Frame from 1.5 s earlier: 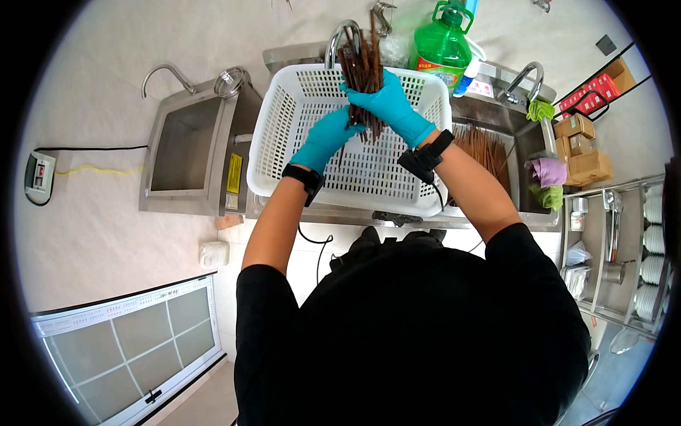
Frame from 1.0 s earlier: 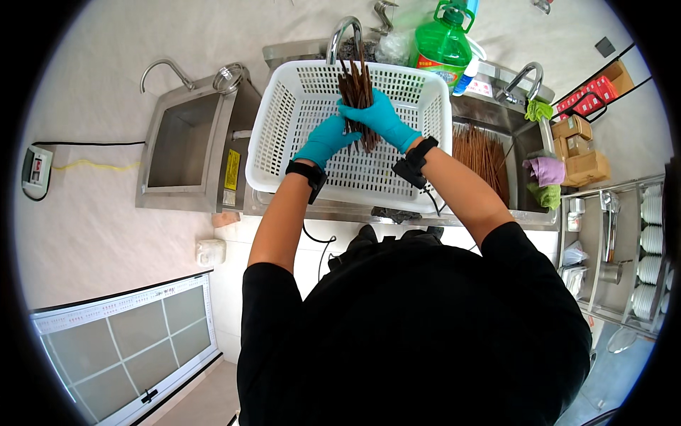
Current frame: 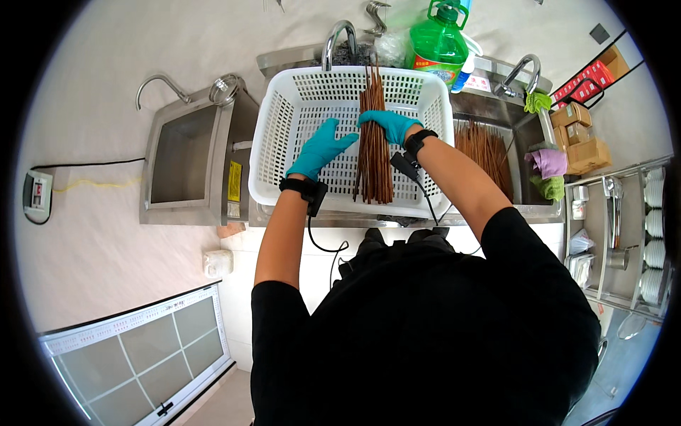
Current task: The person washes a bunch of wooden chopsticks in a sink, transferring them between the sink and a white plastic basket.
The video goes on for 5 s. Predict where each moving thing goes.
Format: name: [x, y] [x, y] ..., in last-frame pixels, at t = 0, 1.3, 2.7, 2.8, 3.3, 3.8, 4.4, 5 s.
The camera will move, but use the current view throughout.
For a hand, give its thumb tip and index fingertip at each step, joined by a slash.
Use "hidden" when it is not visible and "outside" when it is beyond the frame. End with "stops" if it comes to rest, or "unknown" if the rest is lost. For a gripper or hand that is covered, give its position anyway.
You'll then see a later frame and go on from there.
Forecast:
bundle of brown wooden chopsticks: [373, 144] [371, 127] [370, 137] [369, 138] [370, 143] [367, 142] [355, 149] [357, 148]
single wooden chopstick: hidden hidden hidden hidden hidden hidden [410, 150] [439, 125]
single wooden chopstick: hidden hidden hidden hidden hidden hidden [415, 154] [435, 160]
left hand: [354, 137]/[335, 122] [380, 161]/[374, 133] [389, 152]/[374, 129] [389, 154]/[374, 129] [388, 157]/[372, 133] [386, 159]/[375, 138] [371, 151]/[365, 140] [375, 151]/[368, 140]
right hand: [382, 137]/[363, 125] [355, 145]/[357, 119] [392, 108]/[372, 85] [392, 119]/[373, 95] [396, 119]/[386, 96] [391, 134]/[385, 123] [426, 128]/[424, 121] [464, 105]/[465, 101]

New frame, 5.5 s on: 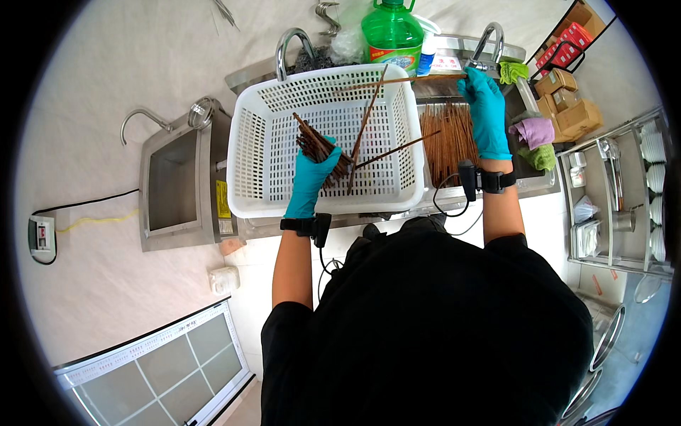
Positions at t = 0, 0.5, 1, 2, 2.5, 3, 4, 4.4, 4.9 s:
bundle of brown wooden chopsticks: [322, 151] [320, 146] [321, 143] [322, 142] [322, 145] [328, 147] [308, 157] [311, 159] [334, 147]
single wooden chopstick: [402, 81] [330, 141] [386, 139] [375, 146] [359, 158] stops
single wooden chopstick: [398, 149] [398, 149] [398, 149] [380, 111] [361, 157] [361, 157] [361, 157] [361, 157] hidden
pair of wooden chopsticks: hidden hidden hidden hidden hidden hidden [324, 63] [361, 119] [361, 119]
left hand: [337, 152]/[331, 142] [335, 148]/[328, 140] [339, 148]/[330, 138] [340, 148]/[329, 137] [340, 152]/[330, 140] [347, 155]/[336, 138] [318, 152]/[309, 144] [319, 157]/[312, 146] [340, 160]/[326, 141]
right hand: [474, 73]/[470, 71] [376, 172]/[362, 167] [370, 177]/[362, 177] [365, 126]/[368, 133] [345, 124]/[335, 117] [305, 136]/[310, 131] [364, 11]/[359, 12] [392, 175]/[385, 153] [331, 170]/[329, 129]

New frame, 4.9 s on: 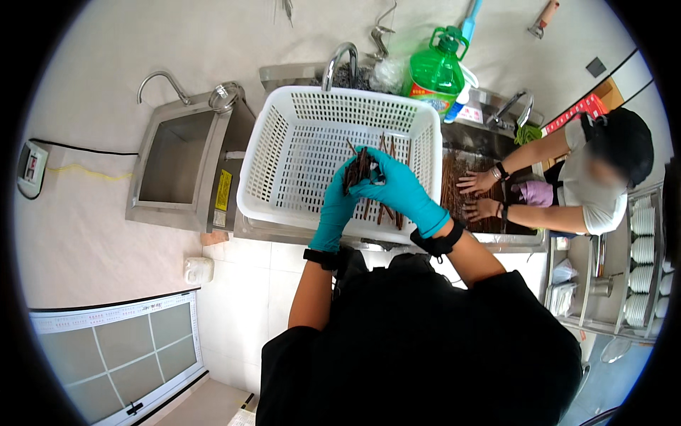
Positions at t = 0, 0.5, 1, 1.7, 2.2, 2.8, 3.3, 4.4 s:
bundle of brown wooden chopsticks: [361, 170] [353, 182] [369, 192] [364, 178] [369, 174] [382, 176] [392, 176] [390, 159]
single dark wooden chopstick: hidden hidden hidden hidden hidden [290, 170] [328, 144] [328, 144]
left hand: [361, 184]/[352, 162] [358, 192]/[356, 175] [367, 211]/[364, 178] [371, 202]/[363, 169] [362, 200]/[359, 175] [286, 162]/[278, 164] [363, 207]/[343, 159] [378, 172]/[373, 159]
right hand: [358, 192]/[362, 152] [369, 194]/[368, 166] [378, 212]/[373, 185] [357, 214]/[366, 173] [364, 183]/[373, 168] [374, 180]/[384, 169] [375, 178]/[384, 169] [414, 150]/[400, 139]

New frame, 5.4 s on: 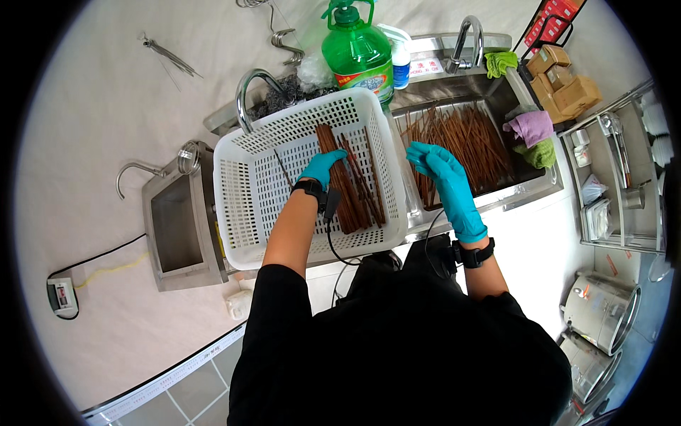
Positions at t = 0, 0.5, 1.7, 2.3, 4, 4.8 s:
bundle of brown wooden chopsticks: [340, 179] [342, 179] [357, 175] stops
single dark wooden chopstick: [285, 173] [292, 187] hidden hidden hidden hidden
left hand: [346, 159]/[341, 155] [295, 178]/[288, 183] [371, 192]/[365, 160] [398, 189]/[398, 196] [424, 200]/[426, 187] [441, 171]/[436, 167]
right hand: [432, 157]/[420, 146] [405, 178]/[408, 156] [393, 185]/[399, 156] [431, 123]/[391, 100] [407, 228]/[373, 175] [484, 130]/[485, 119]

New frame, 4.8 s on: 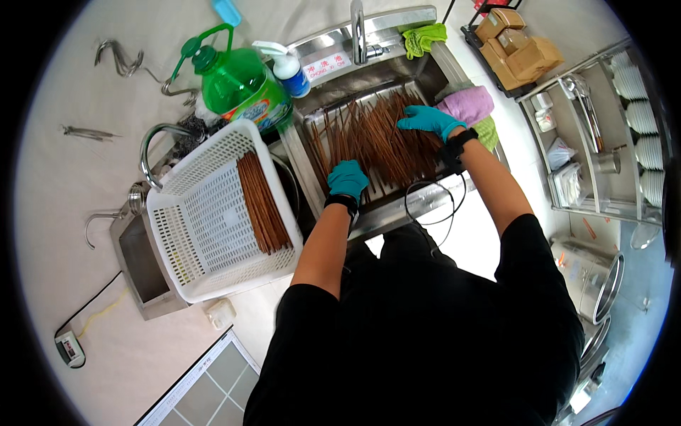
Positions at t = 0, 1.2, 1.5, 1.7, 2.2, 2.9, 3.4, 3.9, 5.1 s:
large pile of wooden chopsticks: [381, 142] [388, 121] [387, 117] [389, 111] [388, 109] [388, 114] [384, 107] [376, 102] [357, 120]
left hand: [359, 176]/[355, 172] [337, 166]/[329, 171] [344, 157]/[325, 170] [374, 142]/[356, 154] [367, 152]/[352, 157] [363, 167]/[359, 171] [363, 179]/[361, 182] stops
right hand: [399, 126]/[405, 109] [424, 128]/[427, 127] [414, 126]/[426, 125] [395, 136]/[409, 133] [394, 141]/[397, 137] [406, 153]/[412, 153] [393, 125]/[401, 130] [395, 98]/[393, 106] [379, 139]/[392, 122]

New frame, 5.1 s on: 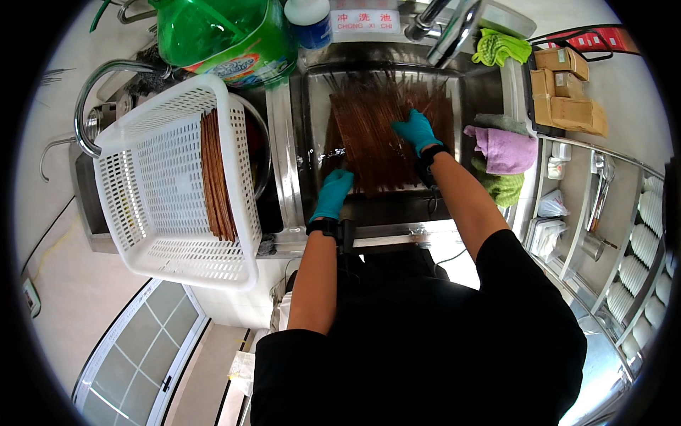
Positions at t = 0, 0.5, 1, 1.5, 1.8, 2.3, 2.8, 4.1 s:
bundle of brown wooden chopsticks: hidden [381, 132] [389, 123] [377, 116] [309, 115] [339, 128] [366, 130] [342, 103]
large pile of wooden chopsticks: [385, 136] [383, 136] [438, 136] stops
left hand: [350, 174]/[349, 177] [349, 180]/[348, 180] [377, 161]/[360, 142] [386, 145]/[380, 126] [376, 139]/[368, 132] [427, 158]/[423, 140] [451, 175]/[433, 115] [410, 127]/[398, 101]
right hand: [390, 124]/[413, 109] [375, 130]/[396, 117] [379, 134]/[391, 115] [372, 169]/[370, 129] [428, 141]/[423, 101] [432, 136]/[402, 124] [426, 135]/[403, 124] [427, 127]/[396, 116]

